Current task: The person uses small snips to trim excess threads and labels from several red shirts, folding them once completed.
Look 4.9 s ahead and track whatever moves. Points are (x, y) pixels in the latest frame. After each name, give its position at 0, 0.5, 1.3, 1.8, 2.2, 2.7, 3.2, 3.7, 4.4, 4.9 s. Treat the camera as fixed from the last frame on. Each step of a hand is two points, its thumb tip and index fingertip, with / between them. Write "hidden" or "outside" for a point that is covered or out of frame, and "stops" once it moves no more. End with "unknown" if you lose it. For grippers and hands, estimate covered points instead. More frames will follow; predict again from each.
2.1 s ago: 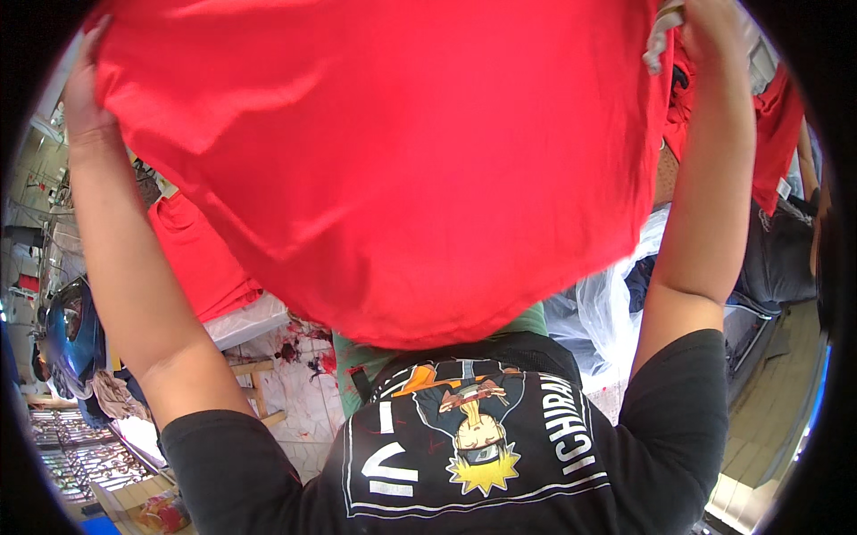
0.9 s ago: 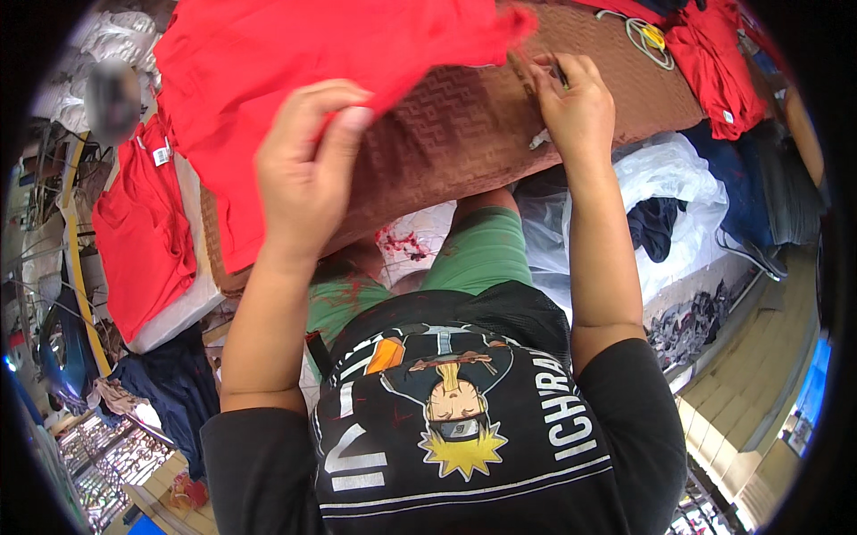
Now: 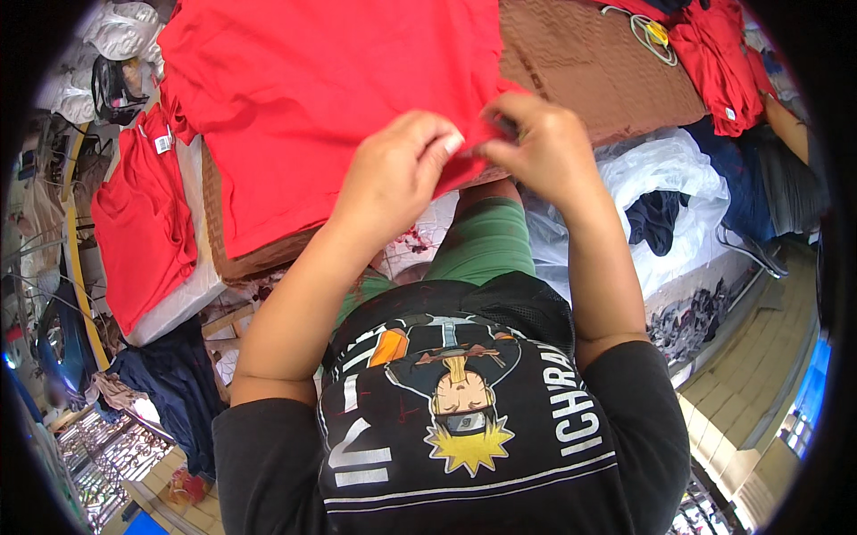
red T-shirt: (335, 87) (322, 85) (321, 97) (324, 101) (327, 97) (320, 95) (311, 94) (326, 95) stops
small thread snips: (503, 126) (558, 154) (518, 142) (502, 134) (507, 136) (493, 140) (491, 139) (491, 150) (490, 151) (479, 151)
left hand: (459, 149)/(453, 146) (238, 152)/(237, 147) (419, 159)/(418, 152) (455, 174)/(458, 144) (393, 194)/(392, 182) (427, 124)/(419, 94) (397, 146)/(394, 139) (438, 161)/(440, 136) (436, 140)/(434, 135) (430, 192)/(424, 188)
right hand: (495, 137)/(503, 113) (541, 157)/(552, 127) (495, 153)/(501, 140) (490, 138)/(490, 111) (491, 140)/(490, 118) (476, 142)/(475, 129) (476, 143)/(474, 127) (479, 154)/(474, 142) stops

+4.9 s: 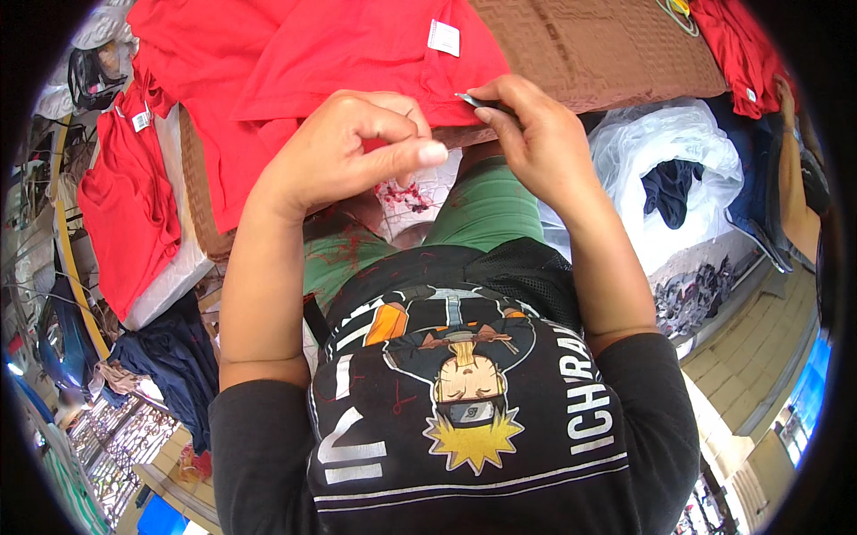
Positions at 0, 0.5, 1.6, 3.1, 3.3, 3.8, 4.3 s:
red T-shirt: (308, 51) (304, 53) (303, 53) (294, 55) (286, 52) (275, 39) (275, 25)
small thread snips: (485, 104) (491, 104) (472, 105) (455, 99) (454, 96) (454, 83) (431, 83)
left hand: (428, 151)/(421, 146) (434, 101)/(434, 88) (425, 120)/(423, 99) (401, 105)/(402, 80) (401, 101)/(400, 86) (408, 73)/(409, 65) (405, 92)/(408, 83)
right hand: (480, 113)/(481, 96) (477, 107)/(476, 93) (459, 110)/(456, 95) (447, 104)/(442, 88) (445, 104)/(441, 87) (446, 92)/(441, 77) (433, 90)/(436, 72)

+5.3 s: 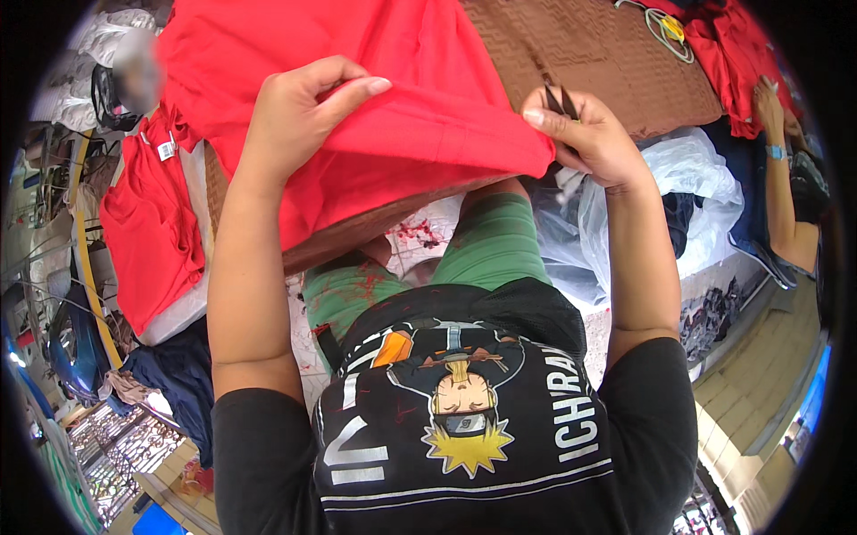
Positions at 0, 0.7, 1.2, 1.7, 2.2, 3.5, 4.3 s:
red T-shirt: (341, 40) (318, 69) (310, 88) (306, 86) (310, 73) (325, 18) (318, 11)
small thread snips: (561, 106) (494, 114) (492, 121) (480, 116) (487, 112) (458, 117) (457, 114)
left hand: (369, 91)/(364, 88) (451, 116)/(448, 104) (438, 91)/(439, 96) (437, 88)/(441, 96) (443, 110)/(447, 101) (424, 105)/(425, 100) (400, 114)/(396, 86)
right hand: (517, 113)/(516, 128) (482, 116)/(480, 100) (484, 127)/(481, 108) (481, 123)/(474, 105) (480, 114)/(478, 98) (469, 127)/(469, 110) (456, 126)/(454, 103)

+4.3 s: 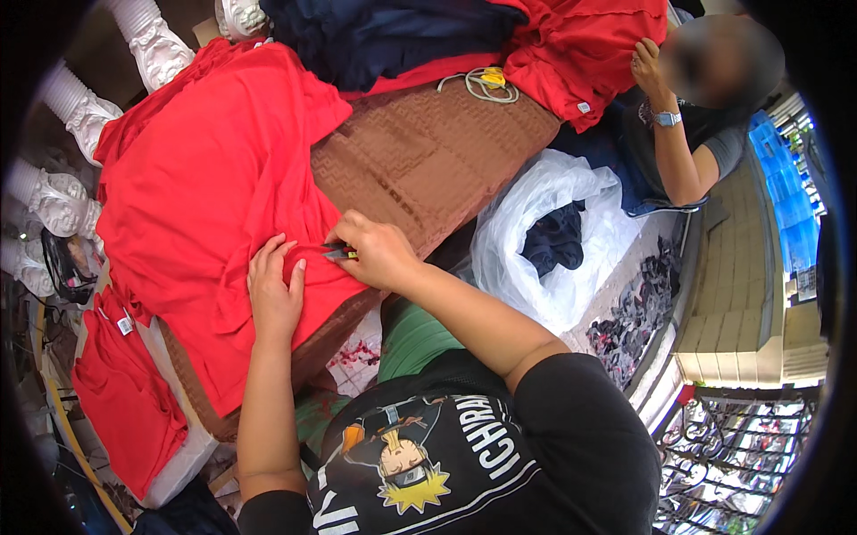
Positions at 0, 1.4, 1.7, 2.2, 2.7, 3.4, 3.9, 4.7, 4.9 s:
red T-shirt: (217, 194) (212, 190) (215, 197) (205, 202) (221, 211) (250, 240) (242, 255) (242, 281) (248, 267)
small thread snips: (340, 250) (332, 254) (338, 255) (350, 263) (434, 148) (411, 176) (396, 174) (323, 245) (276, 299)
left hand: (300, 264)/(290, 242) (285, 263)/(284, 247) (500, 486)/(536, 454) outside (416, 404)/(420, 399) outside (323, 321)/(314, 302) (262, 366)/(257, 351) (267, 342)/(259, 330)
right hand: (343, 259)/(335, 242) (346, 260)/(336, 245) (352, 261)/(336, 246) (361, 266)/(340, 250) (419, 144)/(419, 128) (414, 184)/(398, 179) (388, 188)/(385, 167) (316, 261)/(311, 239) (270, 318)/(262, 287)

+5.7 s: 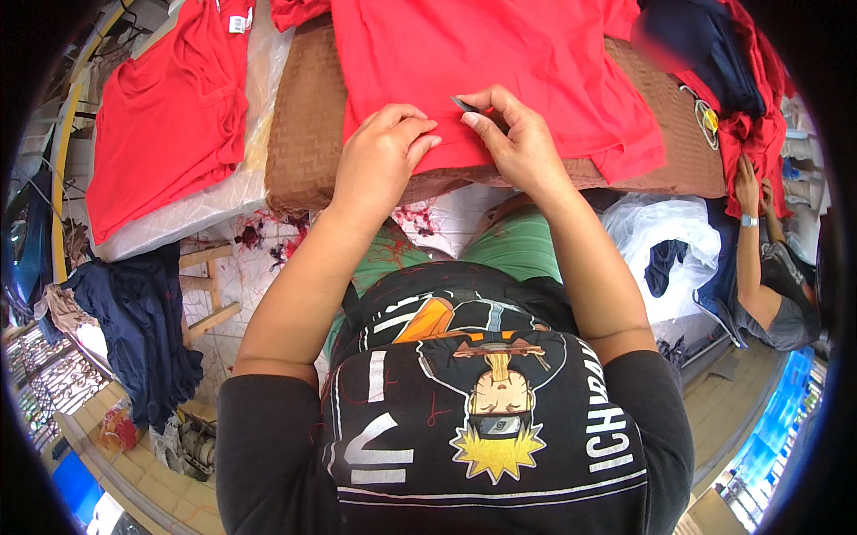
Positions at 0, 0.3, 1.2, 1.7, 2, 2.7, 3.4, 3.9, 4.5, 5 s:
red T-shirt: (482, 47) (487, 47) (478, 39) (493, 32) outside (482, 31) (478, 49) (489, 45) (474, 8) outside
small thread snips: (479, 112) (477, 119) (470, 122) (453, 118) (450, 109) (446, 119) (453, 154) (489, 153) (459, 156) (463, 150)
stack of folded red shirts: (171, 123) (171, 123) (171, 123) (171, 123) (171, 123) (171, 123) (171, 123) (171, 123) (153, 123) (168, 139)
left hand: (432, 137)/(428, 118) (422, 110)/(419, 111) (417, 86)/(423, 90) (400, 88)/(409, 92) (399, 163)/(394, 174) (373, 80)/(380, 77) (355, 174)/(359, 156) (397, 173)/(394, 154) (205, 142)/(185, 123) (262, 179)/(232, 154)
right hand: (466, 117)/(466, 104) (470, 125)/(466, 113) (467, 127)/(461, 112) (453, 129)/(451, 111) (454, 118)/(455, 105) (453, 130)/(443, 114) (442, 167)/(433, 138) (489, 165)/(486, 140) (459, 164)/(449, 141) (461, 156)/(455, 136)

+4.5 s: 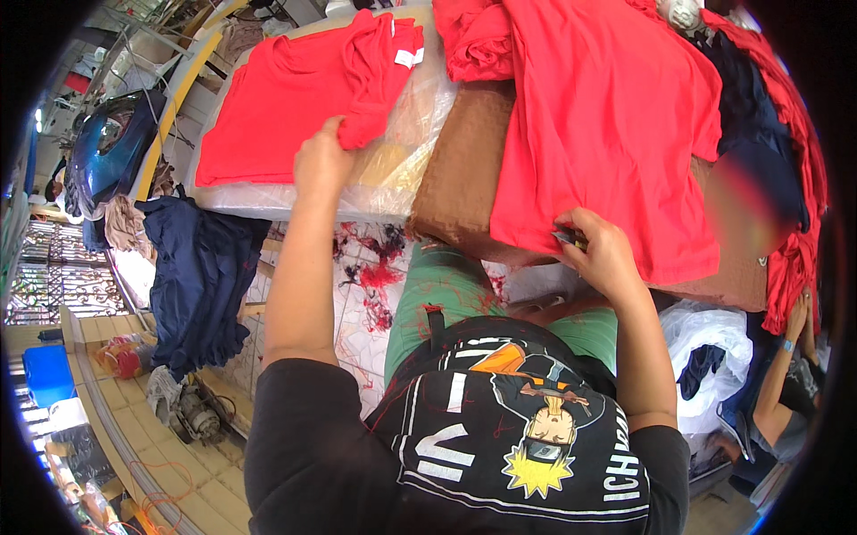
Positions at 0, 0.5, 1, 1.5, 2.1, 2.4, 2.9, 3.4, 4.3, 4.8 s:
red T-shirt: (609, 120) (612, 113) (597, 94) (585, 87) (586, 88) (601, 111) (603, 155) (613, 174) (602, 167) (611, 155)
small thread snips: (569, 237) (572, 232) (580, 236) (587, 243) (590, 236) (584, 230) (566, 229) (546, 228) (558, 215) (677, 224)
stack of folded red shirts: (308, 104) (328, 126) (335, 146) (333, 147) (331, 144) (312, 136) stops
left hand: (354, 145)/(339, 120) (407, 199)/(381, 166) (358, 77)/(334, 58) (327, 89)/(307, 74) (333, 85)/(314, 72) (362, 85)/(362, 72) (409, 117)/(416, 106) (520, 230)/(522, 212) (471, 219)/(460, 207) (519, 244)/(534, 207)
right hand: (567, 243)/(565, 222) (569, 237)/(569, 220) (570, 238)/(572, 229) (574, 243)/(574, 234) (574, 234)/(576, 229) (574, 232)/(573, 215) (648, 527)/(628, 530) (544, 236)/(542, 218) (557, 223)/(556, 204) (655, 233)/(664, 207)

